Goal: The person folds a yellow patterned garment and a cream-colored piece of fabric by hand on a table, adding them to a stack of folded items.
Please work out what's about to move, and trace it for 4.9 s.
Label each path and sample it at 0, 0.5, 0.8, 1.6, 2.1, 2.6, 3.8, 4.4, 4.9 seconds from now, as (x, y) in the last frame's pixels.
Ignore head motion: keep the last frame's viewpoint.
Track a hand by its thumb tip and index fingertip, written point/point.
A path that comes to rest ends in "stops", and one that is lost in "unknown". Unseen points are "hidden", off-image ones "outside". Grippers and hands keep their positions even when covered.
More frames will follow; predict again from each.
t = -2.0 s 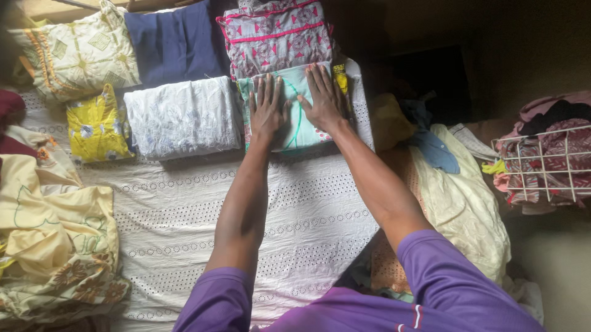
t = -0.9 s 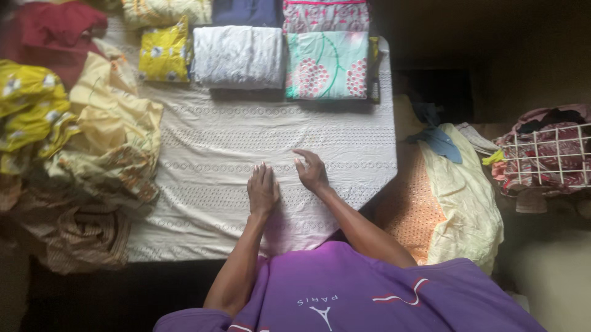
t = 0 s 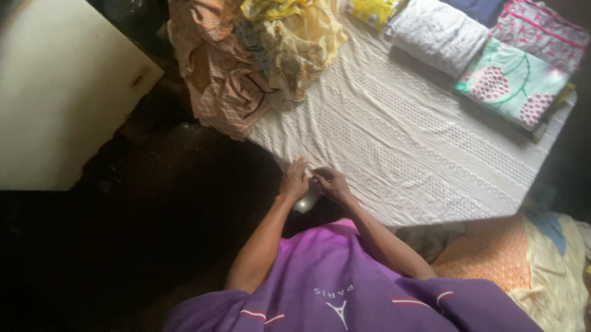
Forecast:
yellow floral skirt with blue stripe: (275, 8) (275, 8) (275, 8) outside outside (289, 68) (329, 183) (320, 240) (361, 244)
left hand: (307, 176)/(307, 161) (317, 161)/(314, 154) (302, 125)/(300, 120) (302, 72)/(307, 72) (279, 47)/(294, 58) (252, 37)/(271, 33) (282, 175)/(283, 179) (342, 211)/(356, 201) (374, 245)/(387, 209)
right hand: (316, 176)/(315, 171) (324, 151)/(321, 149) (322, 103)/(317, 101) outside outside (317, 51)/(312, 42) (339, 193)/(353, 182) (331, 252)/(330, 248) (374, 250)/(389, 239)

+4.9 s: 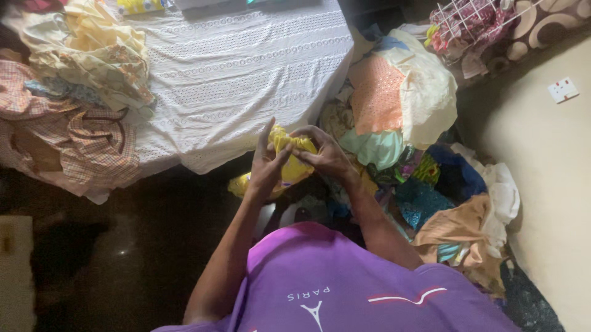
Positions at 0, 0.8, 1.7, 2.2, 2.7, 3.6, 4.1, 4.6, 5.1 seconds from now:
yellow floral skirt with blue stripe: (290, 161) (298, 153) (255, 135) (262, 131) (260, 136) (253, 138) (240, 96) (231, 58) (239, 94)
left hand: (288, 150)/(272, 123) (258, 155)/(253, 146) (210, 137)/(217, 122) (193, 135)/(190, 134) (204, 138)/(198, 134) (187, 127)/(173, 126) (164, 62)/(165, 61) outside (170, 24)/(172, 25)
right hand: (295, 153)/(293, 137) (306, 122)/(306, 115) (279, 107)/(270, 97) (298, 98)/(296, 88) (312, 88)/(310, 83) (293, 74)/(290, 75) (272, 36)/(277, 30) outside outside/(248, 2)

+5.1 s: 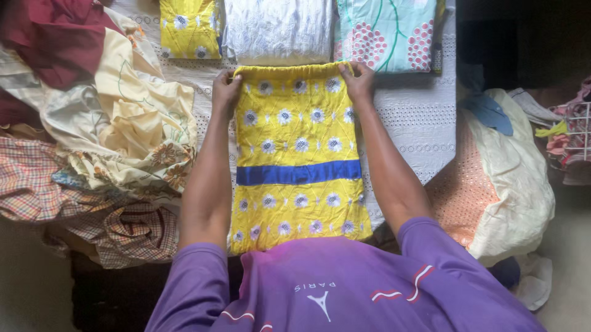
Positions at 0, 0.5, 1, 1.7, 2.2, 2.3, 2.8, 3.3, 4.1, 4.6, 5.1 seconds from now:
yellow floral skirt with blue stripe: (297, 157) (295, 155) (304, 163) (304, 163) (304, 163) (304, 163) (304, 163) (304, 163) (315, 178) (306, 188) (306, 188)
left hand: (241, 76)/(242, 73) (244, 83)/(236, 71) (288, 114)/(281, 92) (295, 146)/(297, 127) (257, 173)/(252, 153) (259, 174)/(250, 154) (286, 211)/(278, 188) (276, 241)/(270, 218) (239, 239)/(240, 244) (242, 234)/(238, 218) (270, 202)/(255, 180)
right hand: (340, 65)/(344, 64) (329, 73)/(338, 60) (303, 120)/(299, 104) (295, 150)/(295, 130) (339, 160)/(351, 140) (336, 163)/(349, 143) (325, 206)/(327, 187) (314, 234)/(320, 214) (377, 228)/(381, 226) (341, 227)/(346, 210) (337, 207)/(348, 185)

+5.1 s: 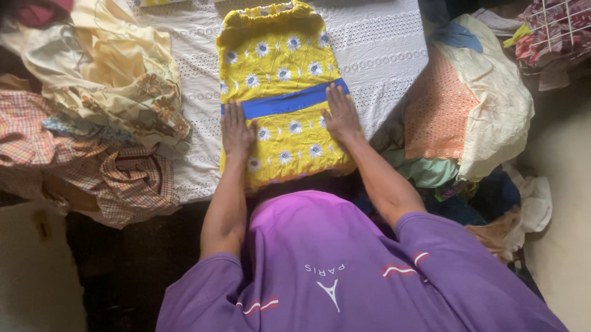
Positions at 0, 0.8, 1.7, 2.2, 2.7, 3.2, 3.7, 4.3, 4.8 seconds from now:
yellow floral skirt with blue stripe: (284, 94) (284, 94) (284, 94) (294, 93) (301, 89) (293, 88) (265, 90) (248, 97) (247, 100)
left hand: (257, 119)/(240, 101) (253, 163)/(240, 145) (268, 101)/(260, 85) (309, 25)/(296, 19) outside/(295, 5) outside/(293, 3) outside (220, 11)/(217, 14) (219, 13)/(217, 13)
right hand: (321, 108)/(329, 86) (342, 137)/(345, 117) (348, 104)/(358, 92) (349, 93)/(353, 91) (347, 90)/(353, 92) (339, 92)/(344, 93) (289, 89)/(295, 90) (217, 106)/(226, 107) (212, 114)/(218, 113)

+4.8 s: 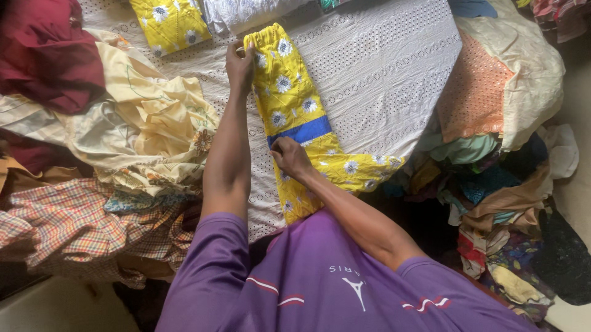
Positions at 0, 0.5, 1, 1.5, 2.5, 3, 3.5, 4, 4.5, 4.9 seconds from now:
yellow floral skirt with blue stripe: (297, 127) (298, 130) (305, 137) (306, 139) (304, 133) (301, 138) (299, 144) (299, 133) (303, 127) (302, 127)
left hand: (252, 44)/(246, 42) (261, 127)/(259, 118) (275, 164)/(281, 149) (278, 167)/(282, 147) (290, 193)/(293, 184) (290, 194)/(287, 185) (283, 198)/(280, 184) (291, 205)/(281, 204) (294, 206)/(286, 208) (296, 200)/(284, 200)
right hand: (271, 151)/(276, 150) (272, 154)/(275, 150) (280, 167)/(280, 160) (303, 199)/(301, 188) (293, 194)/(292, 192) (303, 217)/(308, 203) (306, 244)/(301, 222) (351, 176)/(356, 174) (357, 171)/(360, 168) (351, 170)/(357, 166)

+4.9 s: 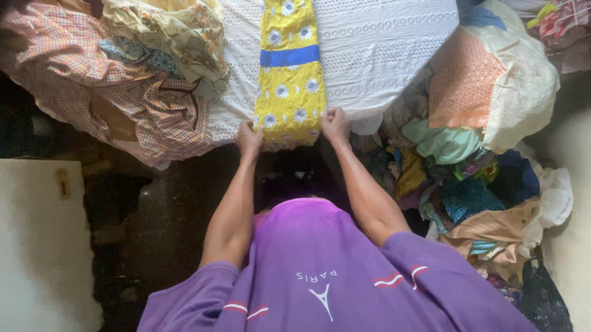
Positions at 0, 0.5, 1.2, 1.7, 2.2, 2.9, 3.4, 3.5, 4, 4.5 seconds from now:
left hand: (263, 126)/(252, 124) (257, 130)/(252, 128) (279, 123)/(262, 104) (278, 107)/(257, 89) (280, 94)/(263, 73) (270, 71)/(254, 51) (274, 63)/(257, 45) (277, 55)/(264, 35) (283, 53)/(273, 36) (283, 56)/(273, 39)
right hand: (323, 114)/(331, 115) (327, 113)/(332, 106) (298, 67)/(300, 43) (277, 76)/(265, 62) (270, 42)/(259, 25) (266, 13)/outside outside outside outside outside

